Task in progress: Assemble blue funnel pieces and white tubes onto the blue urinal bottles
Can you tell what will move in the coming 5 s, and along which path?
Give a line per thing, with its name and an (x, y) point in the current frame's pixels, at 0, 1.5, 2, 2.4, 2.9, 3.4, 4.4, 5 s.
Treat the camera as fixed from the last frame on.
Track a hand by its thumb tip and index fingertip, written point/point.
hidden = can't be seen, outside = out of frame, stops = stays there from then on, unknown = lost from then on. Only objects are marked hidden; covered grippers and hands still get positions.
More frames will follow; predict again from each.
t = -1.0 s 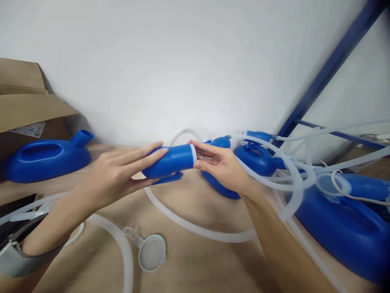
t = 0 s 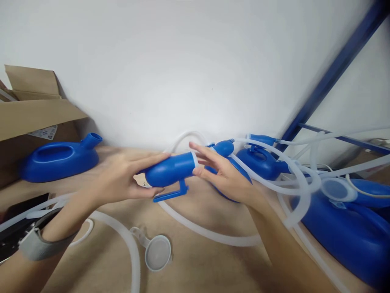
blue funnel piece with handle: (171, 170) (168, 165) (165, 165) (165, 167) (166, 167) (175, 170) (189, 175) (195, 186)
translucent lid with tab: (157, 252) (198, 156) (197, 163) (195, 165) (196, 164) (209, 162) (221, 163) (231, 179)
left hand: (160, 183)/(171, 153) (158, 180)/(164, 149) (155, 177)/(159, 149) (156, 161)/(166, 168) (151, 166)/(166, 167) (162, 184)/(169, 155) (171, 195)/(182, 159) (180, 209)/(189, 160)
right hand: (190, 168)/(188, 141) (196, 168)/(190, 136) (195, 182)/(193, 145) (193, 185)/(193, 147) (195, 185)/(196, 146) (206, 187)/(207, 147) (217, 188)/(212, 147) (240, 135)/(184, 149)

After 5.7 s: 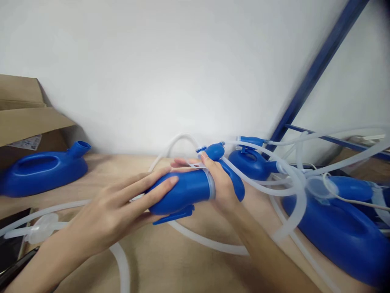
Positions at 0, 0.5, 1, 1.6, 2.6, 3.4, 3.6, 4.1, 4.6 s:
blue funnel piece with handle: (182, 190) (186, 173) (166, 173) (170, 194) (167, 183) (168, 187) (167, 187) (170, 191) (166, 191)
translucent lid with tab: (211, 184) (217, 162) (201, 173) hidden (198, 183) (199, 191) (199, 191) (199, 193) (196, 194)
left hand: (159, 207)/(176, 177) (157, 204)/(161, 156) (164, 181)/(159, 155) (155, 203)/(165, 183) (168, 189)/(163, 170) (169, 188)/(165, 174) (171, 187)/(164, 177) (172, 191)/(167, 183) (170, 194)/(161, 184)
right hand: (205, 145)/(175, 159) (200, 153)/(194, 137) (178, 174)/(180, 149) (183, 159)/(180, 151) (188, 158)/(177, 154) (188, 168)/(179, 162) (187, 171)/(180, 166) (187, 175)/(185, 170) (182, 182)/(183, 173)

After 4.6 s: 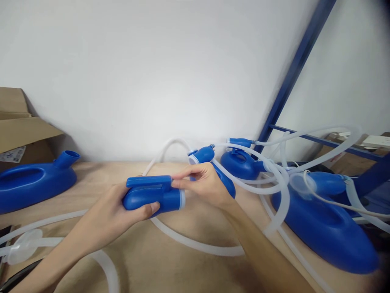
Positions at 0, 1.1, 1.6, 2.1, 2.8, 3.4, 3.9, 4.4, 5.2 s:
blue funnel piece with handle: (154, 197) (187, 190) (184, 191) (196, 183) (191, 186) hidden hidden (194, 193) (194, 193)
translucent lid with tab: (182, 198) (201, 195) (194, 200) (204, 193) (200, 196) hidden hidden hidden hidden
blue urinal bottle: (34, 186) (34, 186) (49, 178) (72, 174) (137, 182) (153, 190) hidden (180, 189) (170, 184)
white sealing ring: hidden hidden hidden hidden hidden (45, 268) (102, 228) (156, 189) (177, 177)
left hand: (159, 199)/(152, 190) (123, 210)/(127, 201) (82, 160)/(52, 158) (97, 165)/(75, 155) (152, 171)/(147, 164) (80, 213)/(82, 214) unknown
right hand: (168, 187)/(170, 178) (188, 176)/(189, 173) (190, 183)/(187, 176) (202, 178)/(200, 169) (190, 176)/(193, 172) (174, 184)/(166, 170) (174, 186)/(167, 166) (176, 183)/(172, 166) (173, 181)/(169, 159)

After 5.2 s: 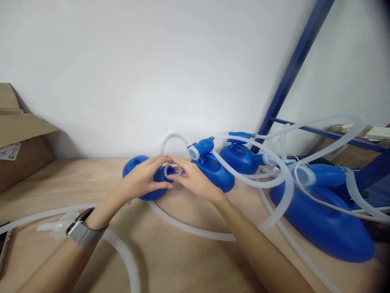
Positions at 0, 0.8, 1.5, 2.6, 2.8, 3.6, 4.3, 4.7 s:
white sealing ring: (172, 172) (175, 177) (182, 164) (174, 174) stops
left hand: (171, 185)/(172, 161) (162, 183)/(163, 168) (165, 184)/(165, 169) (166, 183)/(165, 167) (160, 175)/(160, 163) (145, 162)/(145, 159) stops
right hand: (168, 176)/(164, 154) (173, 171)/(161, 163) (179, 162)/(174, 162) (174, 181)/(168, 160) (178, 184)/(169, 161) (179, 181)/(167, 171) (176, 181)/(169, 169) (174, 180)/(168, 169)

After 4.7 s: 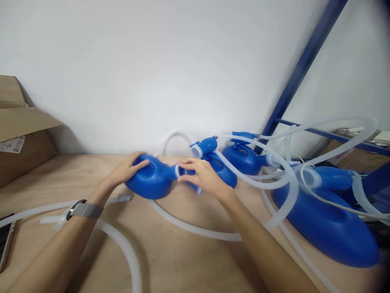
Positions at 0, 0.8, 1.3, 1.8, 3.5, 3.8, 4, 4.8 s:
white tube with cap connector: (118, 237) (118, 237) (118, 237) (118, 237) (118, 237) (118, 234) (144, 231) (226, 221)
left hand: (148, 159)/(148, 155) (149, 159)/(148, 155) (149, 159)/(148, 155) (149, 159)/(148, 155) (78, 200)/(83, 196) (84, 222)/(89, 212) unknown
right hand: (177, 178)/(172, 167) (174, 174)/(177, 170) (174, 174)/(175, 166) (176, 179)/(174, 168) (175, 178)/(178, 164) (174, 182)/(178, 162) (173, 181)/(177, 158) (176, 169)/(169, 170)

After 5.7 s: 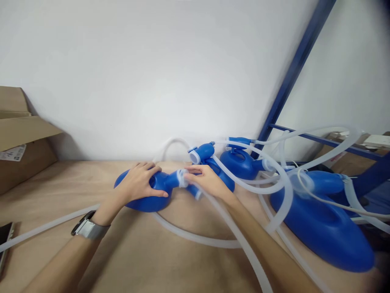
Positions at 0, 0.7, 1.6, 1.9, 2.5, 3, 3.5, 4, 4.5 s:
white tube with cap connector: (232, 225) (226, 228) (214, 230) (218, 228) (218, 228) (218, 227) (221, 230) (226, 236) (225, 232)
right hand: (182, 173)/(181, 167) (184, 189)/(176, 169) (182, 190)/(176, 171) (181, 189)/(177, 169) (181, 188)/(175, 167) (179, 187)/(175, 166) (178, 182)/(177, 166) (183, 180)/(182, 167) (179, 174)/(179, 169)

